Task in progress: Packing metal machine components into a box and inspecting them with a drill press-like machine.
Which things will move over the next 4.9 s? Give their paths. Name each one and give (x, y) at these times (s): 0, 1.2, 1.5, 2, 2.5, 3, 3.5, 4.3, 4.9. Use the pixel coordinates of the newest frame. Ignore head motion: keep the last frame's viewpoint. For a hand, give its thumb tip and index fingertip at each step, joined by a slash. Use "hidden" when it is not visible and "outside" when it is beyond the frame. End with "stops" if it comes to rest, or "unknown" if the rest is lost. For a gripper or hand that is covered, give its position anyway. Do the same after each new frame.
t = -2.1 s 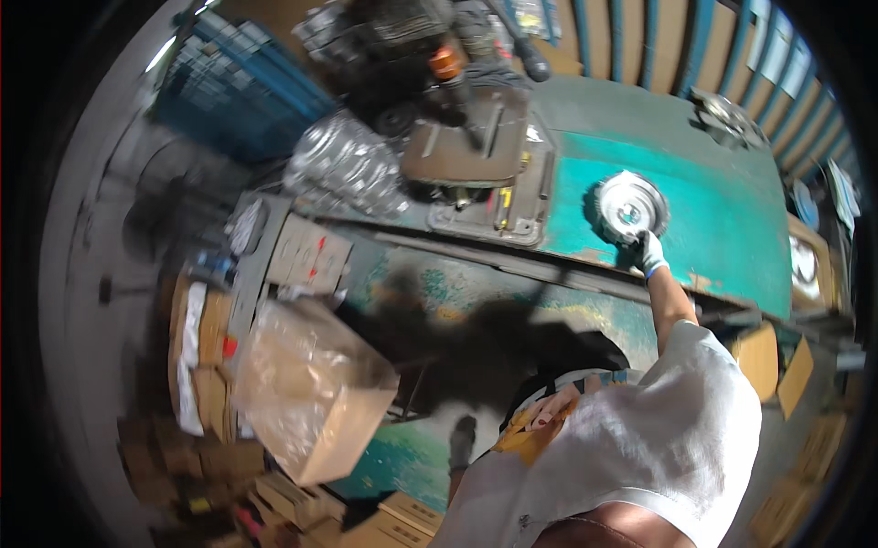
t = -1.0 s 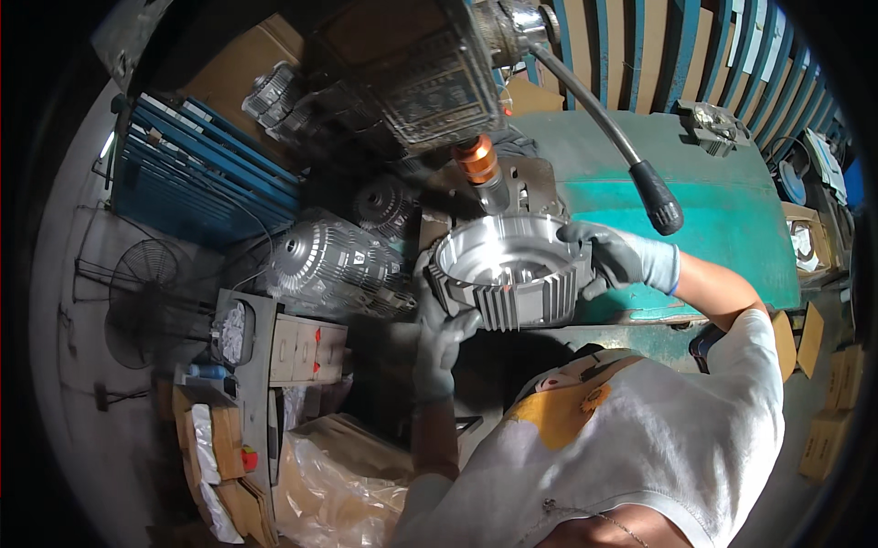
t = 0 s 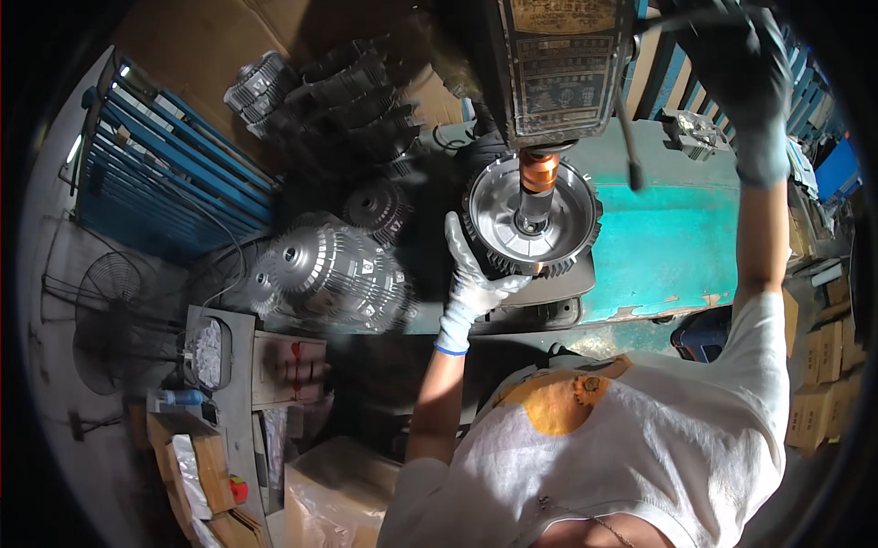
finned round metal housing: (531, 214) (529, 217) (533, 216) (529, 213) (527, 212) (477, 303) (393, 371) (256, 282) (266, 272)
left hand: (530, 279)/(450, 221) (535, 288)/(453, 231) (541, 288)/(457, 232) (537, 288)/(457, 229) (542, 274)/(465, 226) (380, 379)/(361, 338) (380, 396)/(359, 385) (235, 289)/(228, 284) (247, 300)/(230, 296)
right hand: (747, 10)/outside (577, 98)/(583, 91) (568, 72)/(571, 66) (662, 183)/(673, 135) (592, 216)/(575, 213) (560, 292)/(546, 300) (410, 337)/(385, 312) (338, 315)/(330, 301) (297, 292)/(285, 294)

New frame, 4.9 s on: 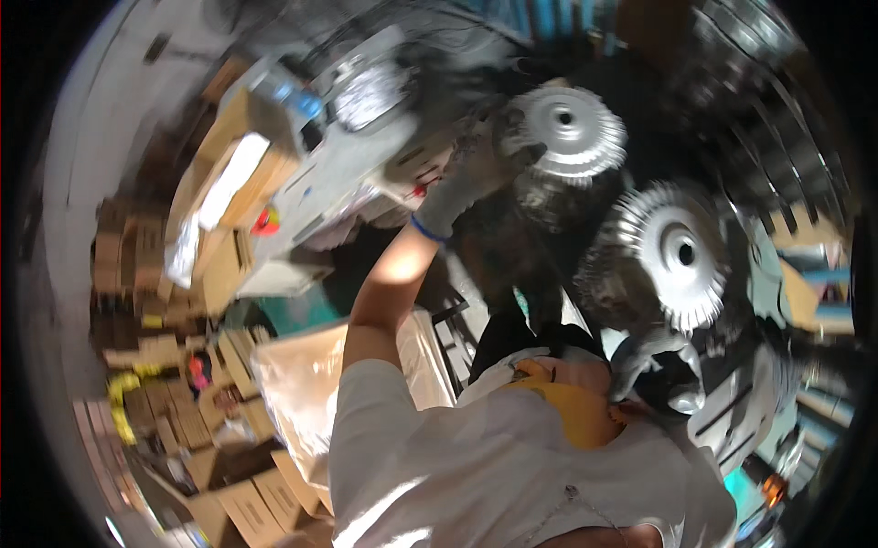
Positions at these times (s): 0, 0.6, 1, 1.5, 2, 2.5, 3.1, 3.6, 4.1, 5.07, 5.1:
finned round metal housing: (565, 134) (584, 138) stops
finned round metal housing: (667, 256) (667, 256) (667, 256) (667, 256) (667, 256) (667, 256) (667, 256) (667, 256) (667, 256) (686, 278) (684, 289)
clear plastic box liner: (313, 397) (313, 397) (361, 419) (362, 418) (372, 409) (386, 389) (379, 406) (398, 411) (369, 431) stops
left hand: (536, 154)/(511, 115) (354, 392)/(364, 378) (432, 366)/(426, 358) (412, 376)/(425, 378) (379, 358)/(384, 358) (388, 353)/(398, 359) (374, 361)/(394, 370) (379, 323)/(397, 319) (377, 361)/(392, 358) (684, 286)/(716, 277) (683, 290)/(714, 282)
right hand: (687, 381)/(654, 313) (383, 217)/(353, 233) (285, 380)/(275, 382) (345, 354)/(356, 358) (352, 357)/(352, 358) (340, 321)/(342, 321) (335, 371)/(343, 373) (337, 346)/(341, 349) (340, 421)/(355, 435) (349, 332)/(363, 352) (345, 332)/(358, 352)

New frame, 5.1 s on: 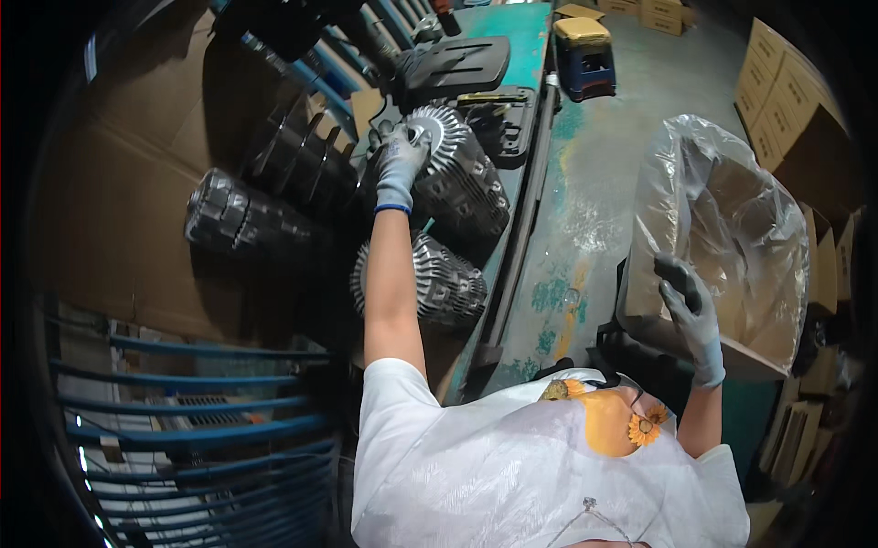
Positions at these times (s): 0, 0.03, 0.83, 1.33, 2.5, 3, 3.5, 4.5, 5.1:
finned round metal housing: (425, 145) (432, 143) (586, 187) (703, 217) (756, 239) (773, 305) (673, 453) (624, 483) (623, 481)
left hand: (429, 137)/(408, 127) (432, 136)/(412, 127) (584, 223)/(591, 193) (616, 203)/(619, 179) (712, 250)/(718, 205) (746, 276)/(753, 261) (688, 421)/(689, 423) (646, 466)/(650, 463) (646, 464)/(649, 462)
right hand: (668, 289)/(667, 262) (671, 293)/(673, 266) (669, 176)/(631, 175) (740, 239)/(734, 214) (789, 272)/(790, 253) (802, 367)/(806, 342) (630, 516)/(633, 509) (610, 490)/(608, 490) (610, 489)/(609, 489)

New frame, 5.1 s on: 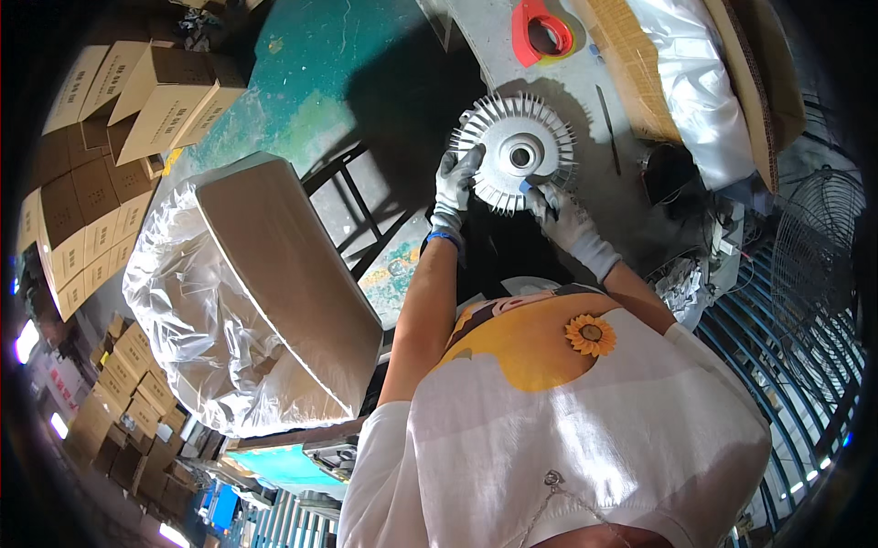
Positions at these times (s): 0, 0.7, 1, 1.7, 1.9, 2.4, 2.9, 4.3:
finned round metal housing: (514, 153) (509, 154) (512, 152) (486, 155) (506, 153) (497, 154) (501, 155) (505, 156)
thin metal hand file: (608, 130) (608, 130) (608, 130) (608, 130) (608, 130) (607, 117) (573, 188) (518, 208)
small blue abrasive piece: (527, 188) (511, 186) (514, 187) (579, 183) stops
left hand: (474, 159)/(469, 152) (459, 162)/(459, 148) (469, 155)/(466, 146) (443, 165)/(445, 152) (447, 162)/(451, 150) (441, 160)/(460, 155) (458, 165)/(463, 147) (457, 168)/(458, 150)
right hand: (538, 202)/(537, 193) (510, 202)/(520, 193) (510, 201)/(516, 186) (561, 238)/(565, 221) (506, 241)/(511, 228) (610, 120)/(618, 111) (569, 183)/(561, 172) (504, 210)/(505, 213)

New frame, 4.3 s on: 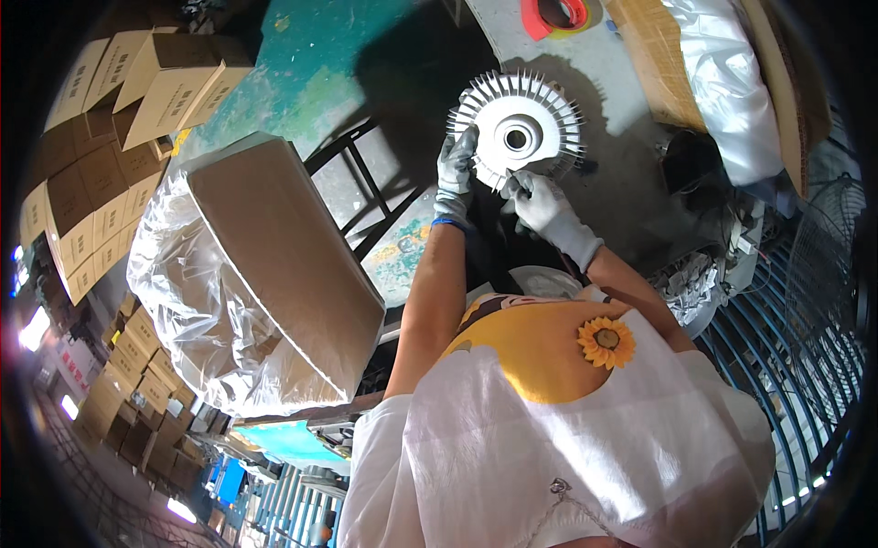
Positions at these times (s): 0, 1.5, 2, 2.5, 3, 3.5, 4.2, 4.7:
thin metal hand file: (524, 190) (521, 187) (519, 186) (521, 185) (519, 187) (519, 186) (609, 119) (612, 121)
left hand: (463, 145)/(464, 126) (454, 139)/(460, 126) (456, 134)/(465, 125) (463, 140)/(467, 122) (448, 142)/(457, 123) (462, 143)/(467, 122) (500, 168)/(449, 113) (484, 152)/(488, 118)
right hand: (509, 192)/(511, 195) (508, 187)/(510, 193) (505, 188)/(509, 193) (507, 187)/(511, 192) (504, 188)/(509, 190) (506, 187)/(509, 188) (609, 117)/(628, 100) (587, 169)/(595, 149)

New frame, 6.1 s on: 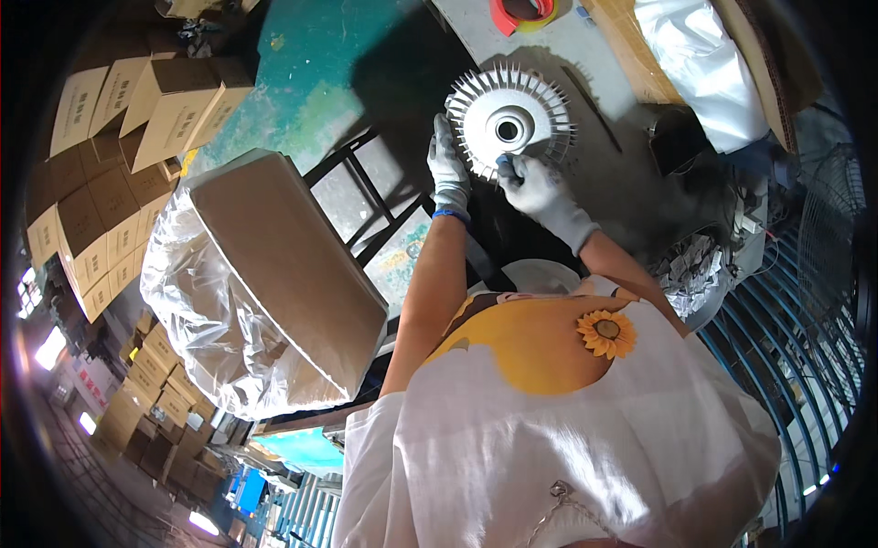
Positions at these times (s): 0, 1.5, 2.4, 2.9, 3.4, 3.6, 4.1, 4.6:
finned round metal housing: (509, 126) (262, 175) (275, 187) (178, 256) (244, 343) (294, 310) (323, 288) (314, 287)
clear plastic box liner: (230, 318) (230, 318) (230, 318) (279, 295) (255, 299) stops
left hand: (444, 129)/(445, 118) (229, 261)/(225, 213) (345, 408)/(310, 399) (370, 310)/(363, 304) (305, 395)/(293, 394) (332, 387)/(319, 404) (340, 342)/(321, 385) (350, 393)/(340, 425)
right hand: (505, 177)/(517, 180) (430, 163)/(433, 157) (264, 231)/(234, 208) (247, 273)/(238, 282) (222, 336)/(227, 342) (293, 324)/(291, 306) (337, 296)/(321, 290) (328, 289)/(315, 285)

